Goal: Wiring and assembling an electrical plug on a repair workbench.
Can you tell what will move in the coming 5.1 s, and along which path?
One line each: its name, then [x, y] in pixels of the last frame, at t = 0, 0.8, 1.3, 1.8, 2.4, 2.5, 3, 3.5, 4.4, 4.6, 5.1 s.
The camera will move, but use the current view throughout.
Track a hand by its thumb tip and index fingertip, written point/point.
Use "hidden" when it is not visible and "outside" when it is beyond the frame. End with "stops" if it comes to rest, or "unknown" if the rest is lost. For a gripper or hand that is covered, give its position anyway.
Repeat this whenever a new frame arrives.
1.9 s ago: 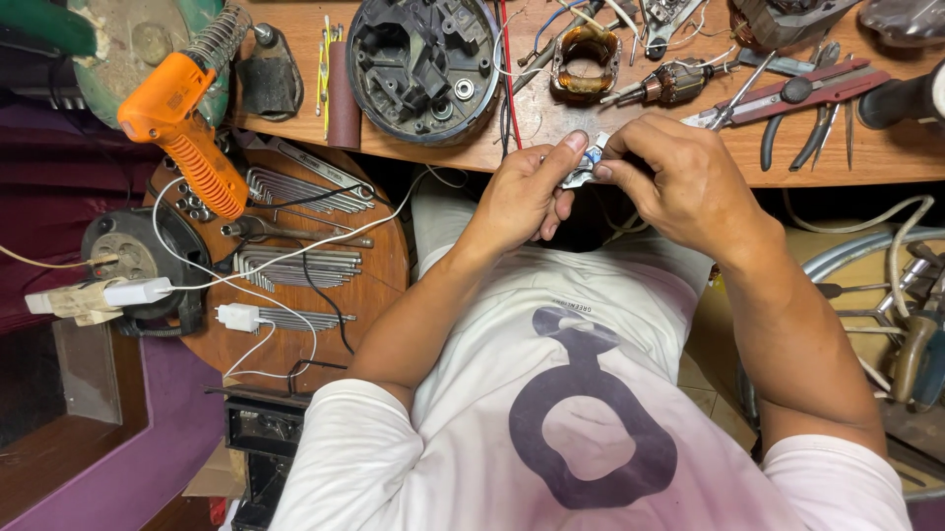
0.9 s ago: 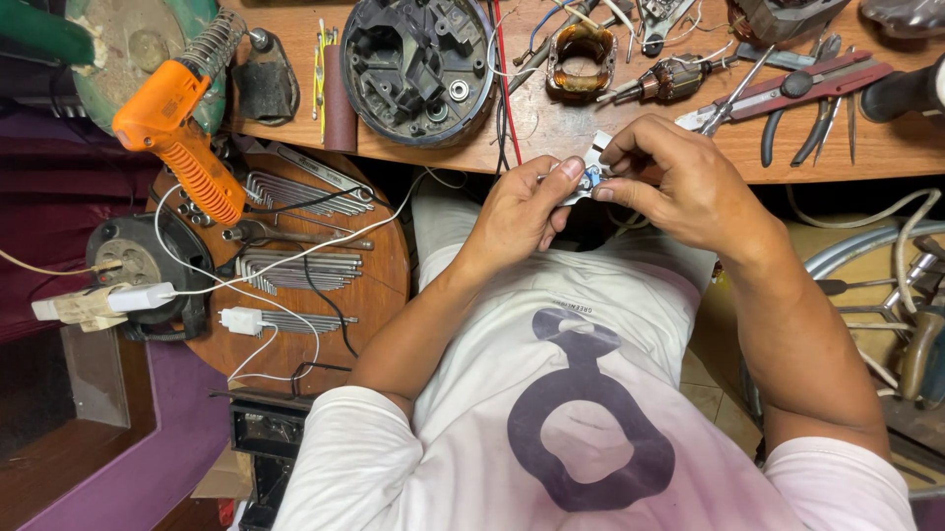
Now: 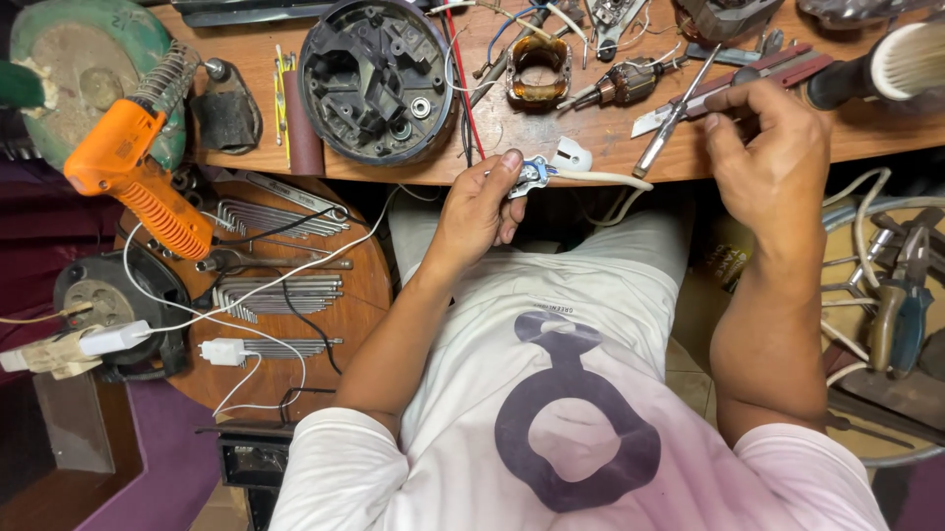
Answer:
white two-pin plug with cord: [529, 176] [539, 181] [541, 181] [545, 185] [542, 184] [543, 184] [545, 191] [533, 200] [536, 207] [537, 207] [539, 193]
tester screwdriver: [672, 118] [694, 160] [597, 191] [566, 194] [556, 192] [546, 185] [550, 196] [542, 208] [539, 210] [545, 215] [552, 197]
left hand: [515, 157]/[532, 183] [526, 169]/[545, 179] [529, 170]/[544, 183] [534, 174]/[551, 182] [527, 171]/[541, 186] [526, 172]/[544, 187] [530, 176]/[545, 196] [519, 187]/[531, 209] [523, 190]/[537, 213] [524, 189]/[538, 210] [523, 174]/[536, 203]
right hand: [718, 117]/[718, 108] [725, 190]/[732, 167] [661, 187]/[648, 188] [614, 199]/[608, 183] [569, 204]/[578, 152] [593, 210]/[572, 184] [560, 222]/[573, 239] [549, 230]/[564, 180] [565, 225]/[586, 212] [598, 219]/[573, 199] [578, 208]/[572, 187]

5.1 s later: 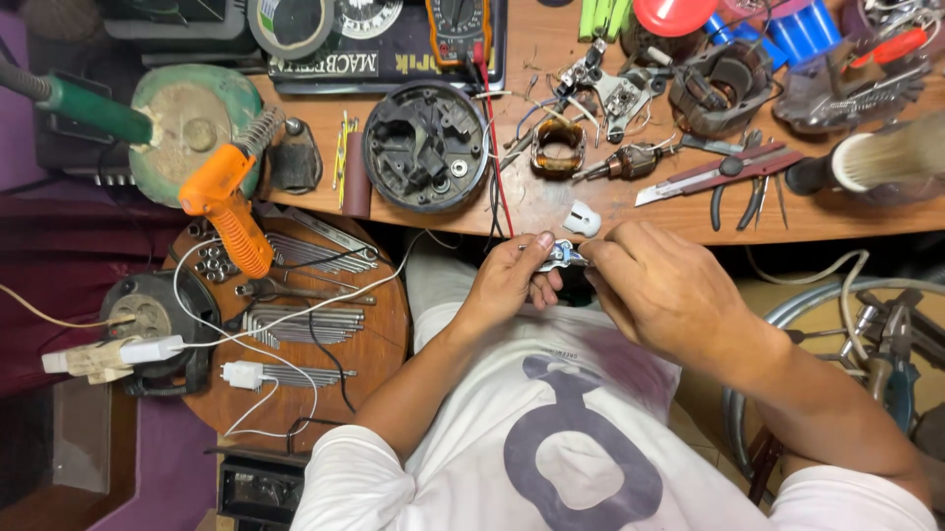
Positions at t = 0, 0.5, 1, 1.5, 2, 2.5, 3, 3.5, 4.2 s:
white two-pin plug with cord: [560, 254] [561, 241] [557, 230] [558, 230] [558, 232] [552, 231] stops
tester screwdriver: [580, 260] hidden hidden hidden hidden [589, 239] [581, 246] [573, 253] [574, 245]
left hand: [547, 236]/[556, 262] [550, 224]/[560, 245] [553, 212]/[559, 236] [547, 210]/[557, 235] [551, 211]/[560, 236] [543, 208]/[553, 239] [543, 208]/[549, 239] [544, 209]/[553, 233] [543, 208]/[553, 231]
right hand: [597, 269]/[592, 251] [597, 260]/[600, 248] [588, 270]/[595, 267] [583, 248]/[603, 249] [576, 243]/[598, 244] [585, 243]/[646, 239] [559, 260]/[603, 261] [572, 267]/[606, 260] [567, 260]/[566, 238]

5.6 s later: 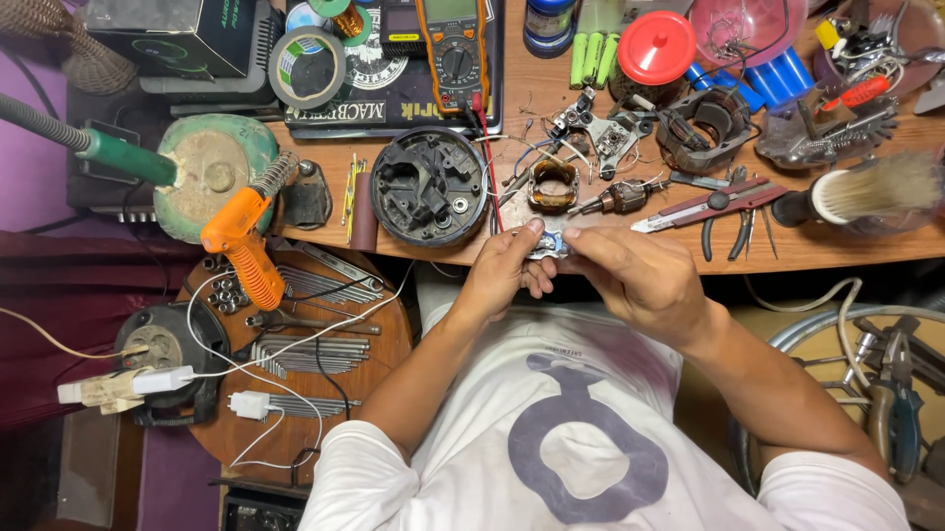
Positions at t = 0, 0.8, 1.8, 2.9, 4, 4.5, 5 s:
tester screwdriver: hidden [610, 227] [582, 241] hidden [580, 230] [589, 226] [587, 225]
right hand: [563, 261]/[559, 238] [602, 234]/[615, 206] [573, 252]/[567, 226] [575, 263]/[554, 245] [576, 243]/[563, 214] [587, 233]/[597, 211] [582, 233]/[586, 212]

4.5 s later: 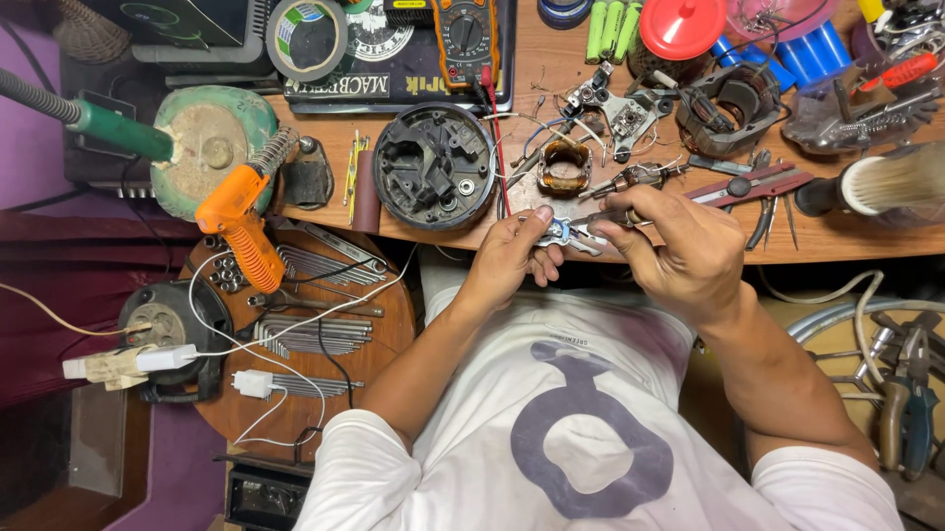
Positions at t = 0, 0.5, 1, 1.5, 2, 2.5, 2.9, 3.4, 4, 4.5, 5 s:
white two-pin plug with cord: [557, 233] [559, 231] [552, 233] [544, 240] [545, 242] [545, 244] [551, 242] [561, 248] [574, 244] [590, 262] [646, 253]
tester screwdriver: [605, 218] [604, 218] [634, 190] [648, 221] [630, 212] stops
left hand: [548, 211]/[559, 232] [550, 209]/[562, 230] [546, 212]/[558, 233] [533, 219]/[547, 229] [536, 222]/[552, 228] [545, 222]/[547, 229] [546, 221]/[552, 232] [555, 219]/[562, 237] [548, 217]/[581, 220] [585, 283]/[589, 241] [648, 285]/[635, 226]
right hand: [599, 219]/[611, 196] [595, 220]/[600, 198] [625, 190]/[642, 157] [671, 228]/[683, 217] [655, 222]/[652, 217] [566, 260]/[558, 244] [569, 251]/[558, 232] [580, 250]/[568, 232] [572, 265]/[580, 222] [593, 285]/[600, 241] [657, 283]/[645, 213]

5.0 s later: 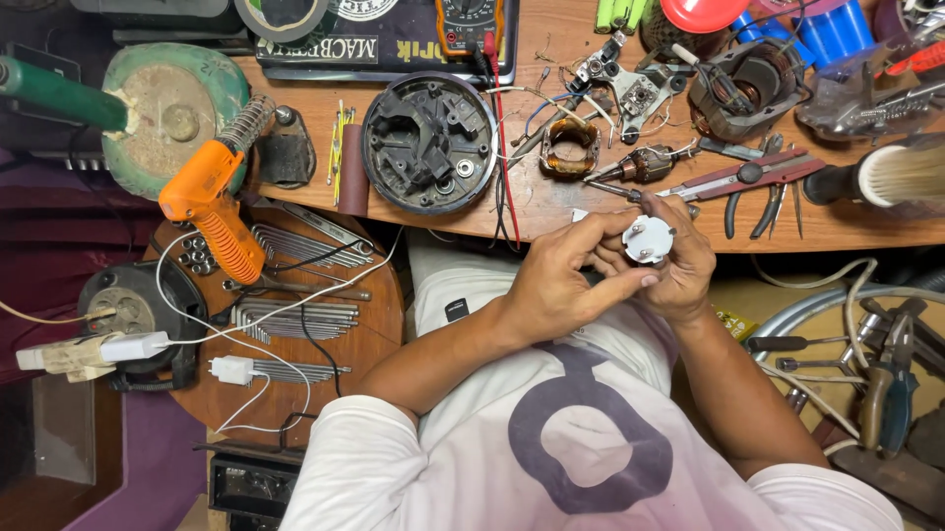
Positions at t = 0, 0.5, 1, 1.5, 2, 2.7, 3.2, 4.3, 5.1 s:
white two-pin plug with cord: [647, 240] [642, 232] [592, 220] [522, 241] [542, 242] [567, 249] [567, 245] [565, 226] [597, 240]
white plastic plug cover: [580, 215] [580, 222] [580, 228] [581, 233] [606, 215] [582, 246] [580, 241] [578, 223] [619, 238]
left hand: [649, 275]/[638, 212] [614, 247]/[634, 222] [593, 240]/[590, 194] [515, 257]/[523, 215] [537, 263]/[541, 219] [568, 275]/[570, 221] [568, 262]/[572, 217] [561, 226]/[567, 192] [592, 268]/[596, 216]
right hand: [656, 272]/[644, 197] [641, 255]/[638, 195] [587, 241]/[609, 196] [592, 247]/[592, 221] [614, 234]/[616, 196] [589, 267]/[584, 229] [582, 260]/[578, 229] [581, 242]/[583, 202] [626, 260]/[630, 219]

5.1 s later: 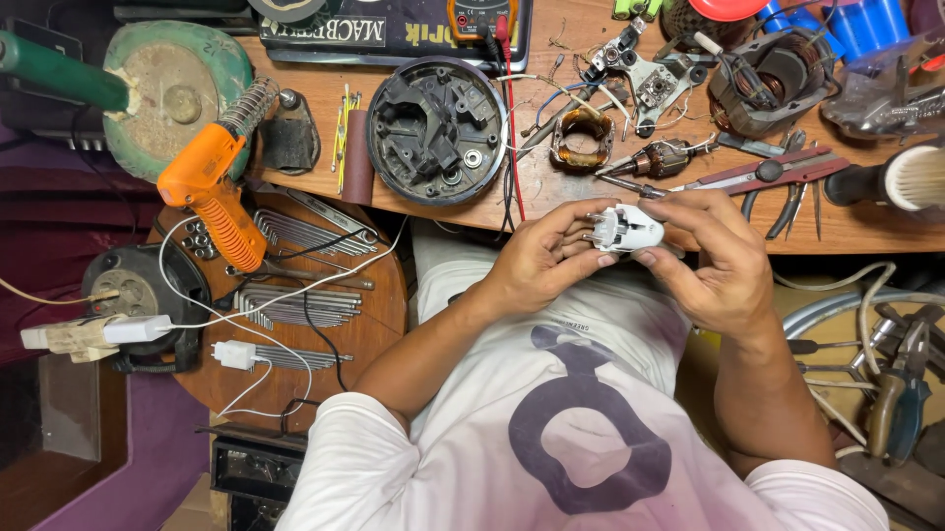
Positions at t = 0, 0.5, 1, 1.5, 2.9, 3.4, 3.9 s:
white two-pin plug with cord: [613, 230] [617, 237] [618, 236] [620, 239] [580, 240] [583, 229] [574, 214]
white plastic plug cover: [636, 229] [640, 235] [642, 234] [640, 237] [587, 258] [586, 240] [584, 225]
left hand: [606, 259]/[613, 204] [612, 263]/[623, 210] [614, 265]/[623, 209] [619, 266]/[628, 212] [567, 255]/[578, 207] [578, 246]/[579, 201] [569, 226]/[574, 195]
right hand: [643, 252]/[648, 209] [644, 257]/[652, 212] [646, 256]/[652, 208] [644, 259]/[650, 214] [583, 264]/[594, 240] [593, 248]/[600, 231] [674, 210]/[677, 190]

